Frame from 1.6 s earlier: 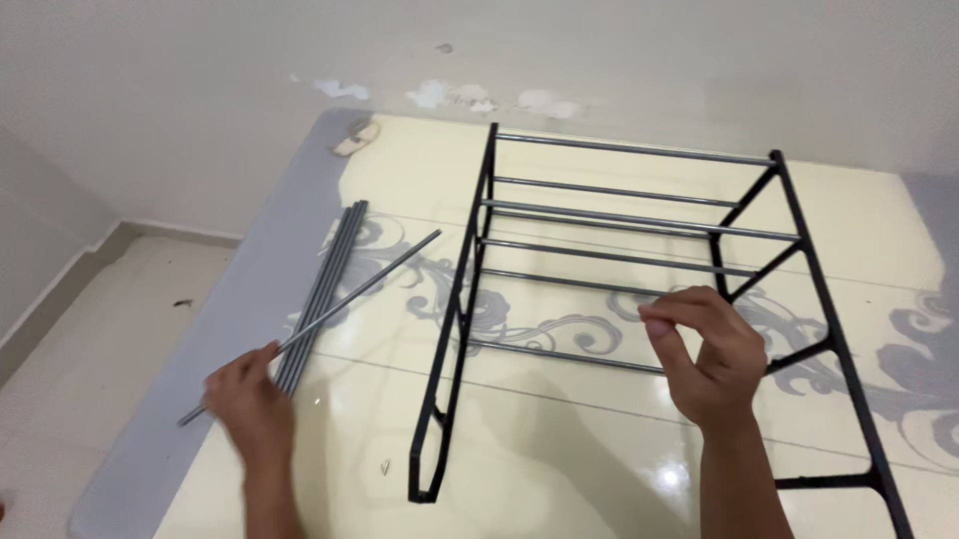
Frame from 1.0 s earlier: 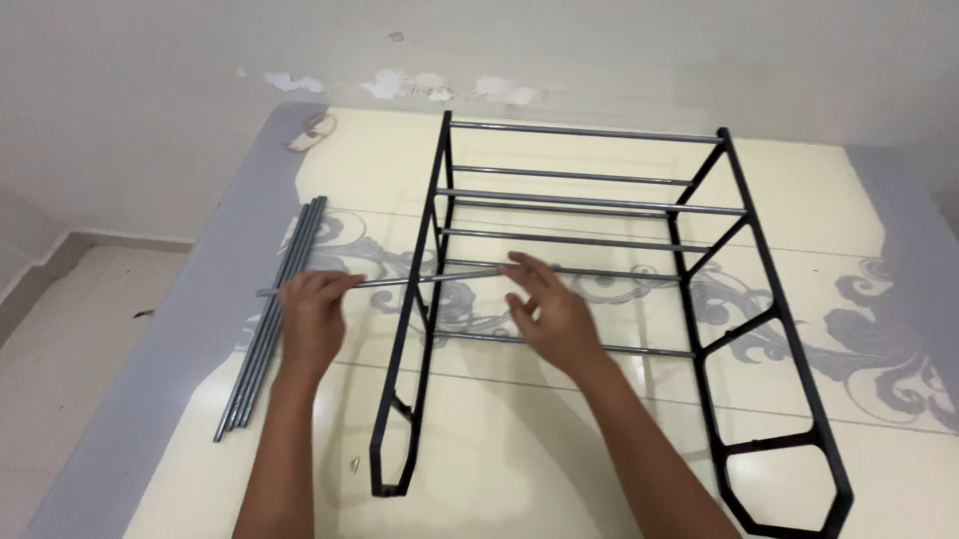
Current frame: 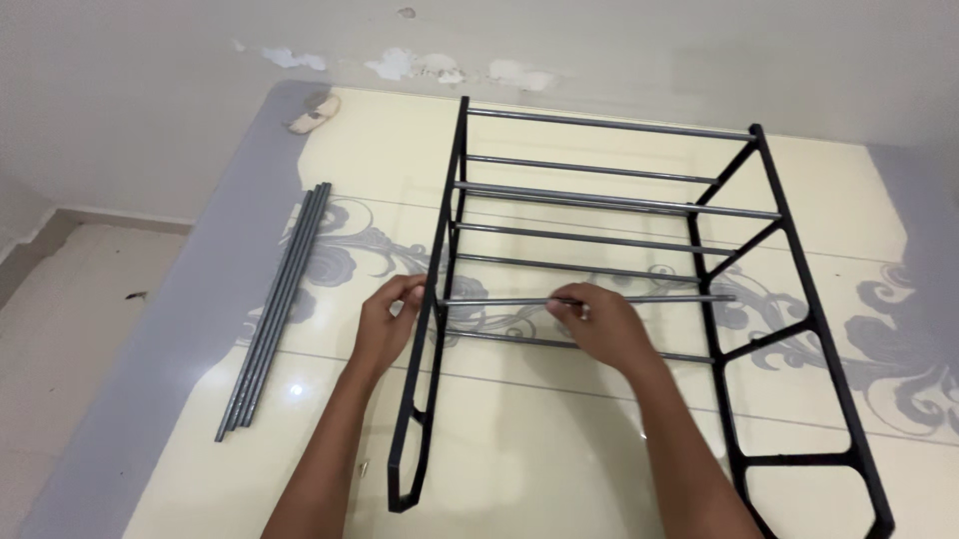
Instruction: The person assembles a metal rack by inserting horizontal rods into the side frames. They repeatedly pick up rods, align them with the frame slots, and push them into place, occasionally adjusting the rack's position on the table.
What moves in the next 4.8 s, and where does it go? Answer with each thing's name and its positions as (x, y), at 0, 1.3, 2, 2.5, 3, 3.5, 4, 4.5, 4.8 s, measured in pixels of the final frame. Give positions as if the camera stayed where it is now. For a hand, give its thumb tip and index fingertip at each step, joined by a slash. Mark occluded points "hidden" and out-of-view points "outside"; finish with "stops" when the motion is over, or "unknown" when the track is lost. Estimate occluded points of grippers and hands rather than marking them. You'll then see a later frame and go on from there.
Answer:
gray metal rod: (587, 301) (585, 308) (594, 319) (593, 321) (618, 331) (618, 331) (593, 329) stops
left hand: (422, 292)/(427, 280) (440, 319)/(445, 306) (441, 317)/(441, 304) (437, 315)/(440, 302) (381, 302)/(370, 275) outside (688, 343)/(700, 320) (678, 345)/(690, 344) (684, 344)/(694, 344)
right hand: (550, 306)/(552, 303) (564, 311)/(566, 308) (560, 320)/(564, 322) (555, 329)/(560, 319) (833, 402)/(841, 383) (785, 357)/(783, 342) (755, 357)/(755, 348) (765, 355)/(763, 342) (765, 355)/(762, 343)

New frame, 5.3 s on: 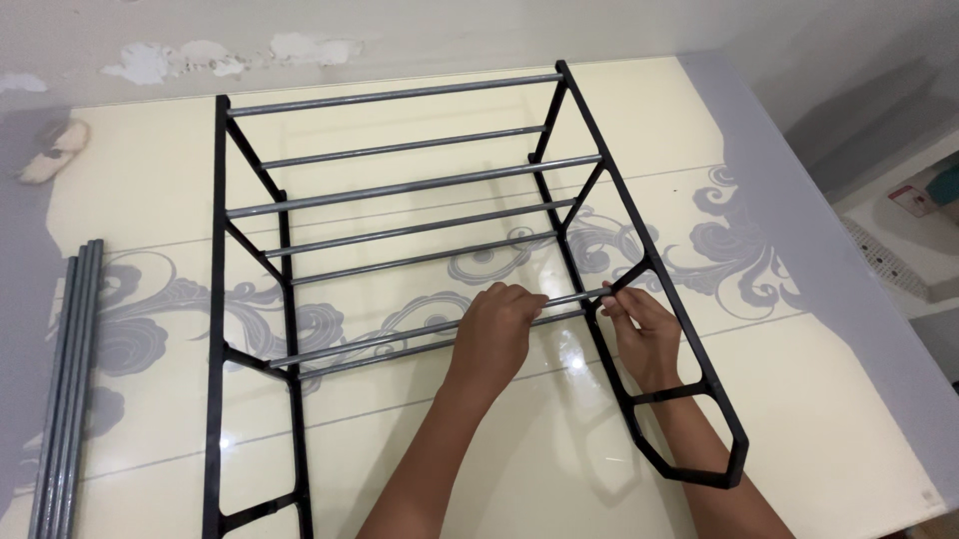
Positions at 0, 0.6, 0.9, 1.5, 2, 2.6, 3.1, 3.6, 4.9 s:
gray metal rod: hidden hidden hidden hidden (83, 410) (52, 364) (258, 377) (403, 286) (434, 278)
left hand: (527, 312)/(543, 305) (528, 309)/(528, 291) (482, 351)/(474, 327) (110, 425)/(59, 403) (156, 437)/(119, 420) (51, 475)/(32, 443) (153, 471)/(166, 424) (166, 381)/(121, 338) (223, 379)/(212, 327)
right hand: (605, 299)/(606, 288) (634, 295)/(634, 276) (769, 282)/(769, 272) (540, 405)/(529, 409) (423, 390)/(396, 398) (418, 327)/(398, 329) (272, 409)/(240, 388) (371, 307)/(358, 295) (385, 295)/(372, 285)

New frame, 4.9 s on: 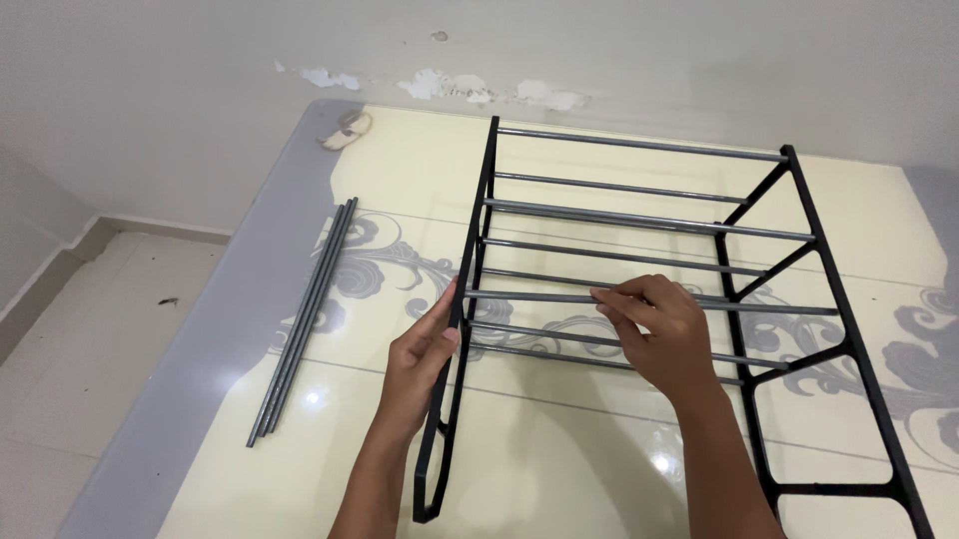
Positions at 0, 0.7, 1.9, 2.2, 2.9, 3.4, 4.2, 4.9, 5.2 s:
gray metal rod: (650, 302) (663, 322) (718, 339) (670, 337) (679, 332) stops
left hand: (455, 326)/(452, 286) (459, 333)/(455, 288) (720, 377)/(728, 346) (702, 353)/(707, 333) (711, 346)/(718, 339) (714, 345)/(723, 338) (595, 409)/(540, 331) (427, 322)/(464, 299) (442, 325)/(462, 360)
right hand: (599, 305)/(595, 292) (596, 308)/(599, 310) (886, 392)/(892, 362) (862, 390)/(869, 364) (865, 392)/(867, 365) (858, 390)/(859, 368) (856, 370)/(848, 356) (863, 355)/(778, 355) (825, 352)/(763, 361)

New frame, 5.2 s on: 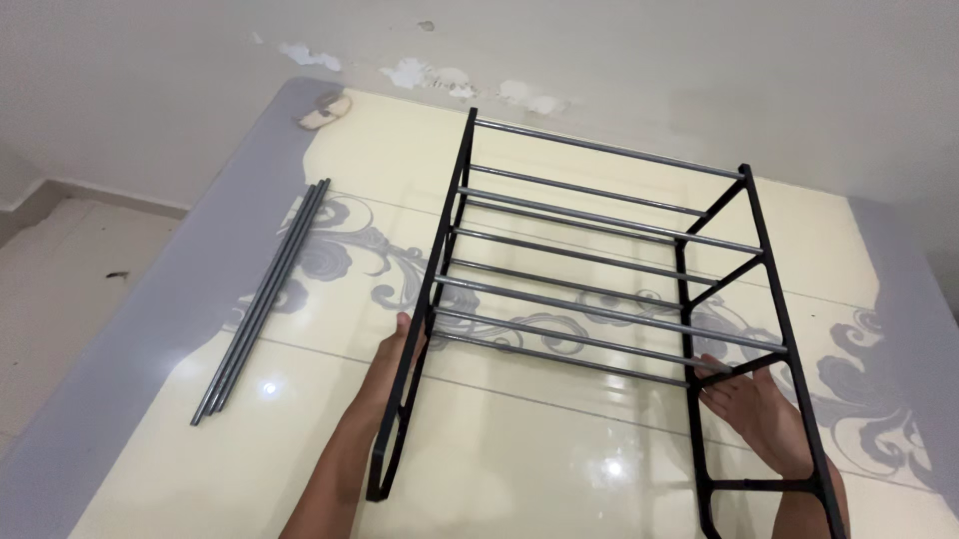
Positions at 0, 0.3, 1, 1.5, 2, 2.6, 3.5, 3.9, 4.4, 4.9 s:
black-framed metal rack: (587, 290) (587, 290) (587, 290) (587, 290) (587, 296) (588, 251) (604, 263) stops
gray metal rod: hidden hidden (294, 301) (284, 325) (274, 351) (307, 341) (429, 281) (484, 296) (568, 329) (579, 349)
left hand: (405, 312)/(423, 350) (397, 317)/(395, 305) (317, 338)/(292, 310) (250, 360)/(262, 337) (225, 408)/(241, 379) (255, 386)/(279, 356) (366, 285)/(388, 276) (409, 281)/(429, 284) (437, 309)/(446, 300) (409, 323)/(417, 306)
right hand: (764, 357)/(710, 364) (813, 361)/(777, 364) (751, 442)/(738, 411) (668, 467)/(654, 438) (541, 404)/(574, 348) (565, 342)/(585, 303) (523, 337)/(545, 300) (553, 344)/(580, 315) (573, 337)/(570, 329) (577, 350)/(579, 344)

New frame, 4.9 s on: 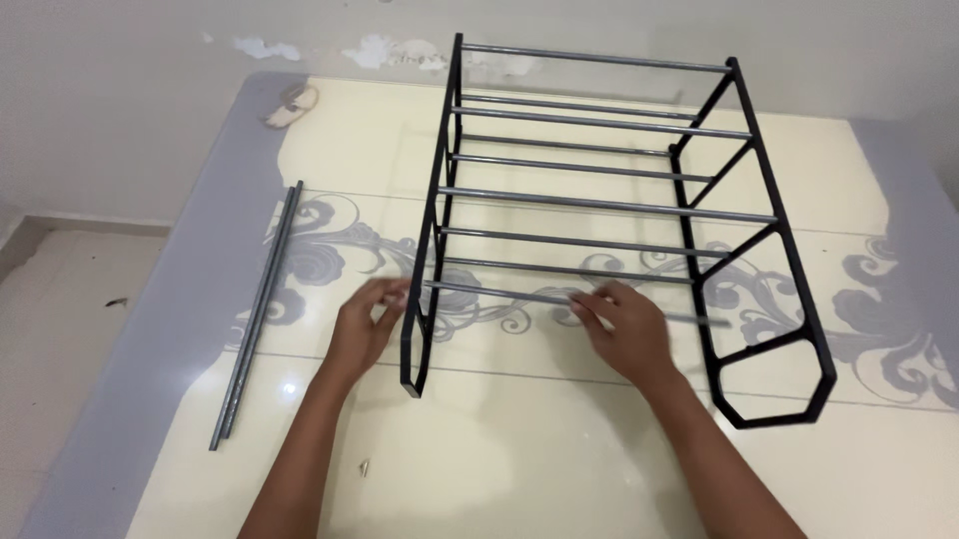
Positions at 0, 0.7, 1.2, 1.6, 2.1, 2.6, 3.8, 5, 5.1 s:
gray metal rod: (575, 302) (571, 348) (575, 350) (577, 351) (577, 354) (574, 358) stops
left hand: (404, 301)/(409, 282) (417, 350)/(421, 338) (424, 350)/(426, 340) (420, 352)/(428, 344) (396, 341)/(406, 322) (535, 408)/(552, 392) (566, 371)/(591, 364) (579, 368)/(597, 352) (590, 373)/(602, 348)
right hand: (574, 304)/(576, 297) (574, 351)/(573, 343) (574, 354)/(573, 344) (573, 353)/(576, 347) (604, 380)/(601, 362) (815, 392)/(807, 377) (758, 412)/(760, 360) (744, 405)/(747, 353) (735, 404)/(747, 353)

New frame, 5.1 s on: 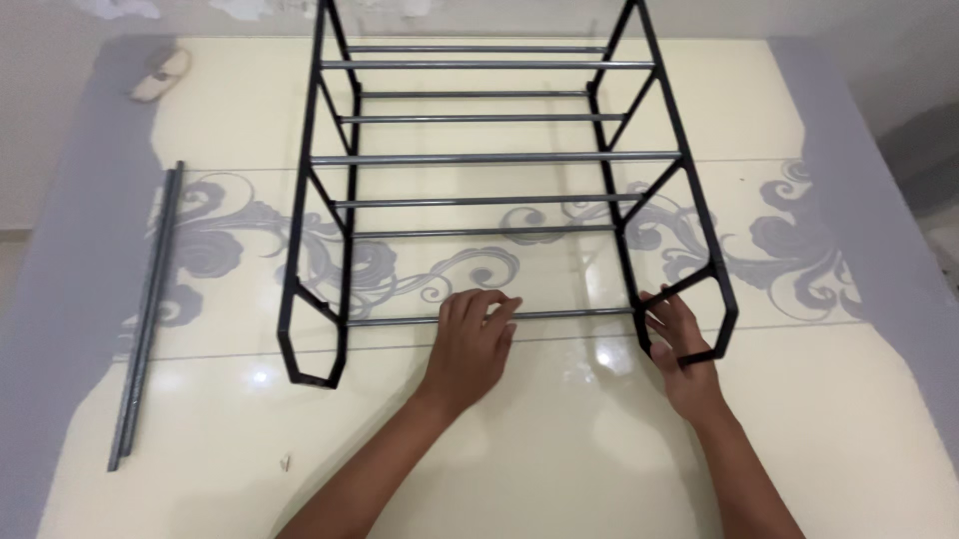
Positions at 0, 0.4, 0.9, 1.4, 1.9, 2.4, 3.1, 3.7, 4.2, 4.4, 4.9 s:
gray metal rod: hidden hidden hidden hidden hidden (194, 303) (180, 274) (447, 342) (492, 293) stops
left hand: (507, 329)/(516, 302) (262, 376)/(234, 357) (270, 325)/(329, 304) (274, 320)/(332, 300) (198, 332)/(125, 315) (196, 362)/(176, 336) (149, 402)/(141, 364) (370, 405)/(380, 364) (275, 302)/(282, 281) (308, 311)/(314, 286) (332, 309)/(333, 291)
right hand: (654, 342)/(667, 289) (707, 354)/(670, 281) (713, 331)/(657, 286) (724, 322)/(665, 281) (719, 411)/(710, 387) (573, 397)/(580, 399) (544, 396)/(551, 403) (421, 351)/(407, 338) (451, 304)/(435, 295) (453, 299)/(434, 289) (440, 301)/(424, 289)

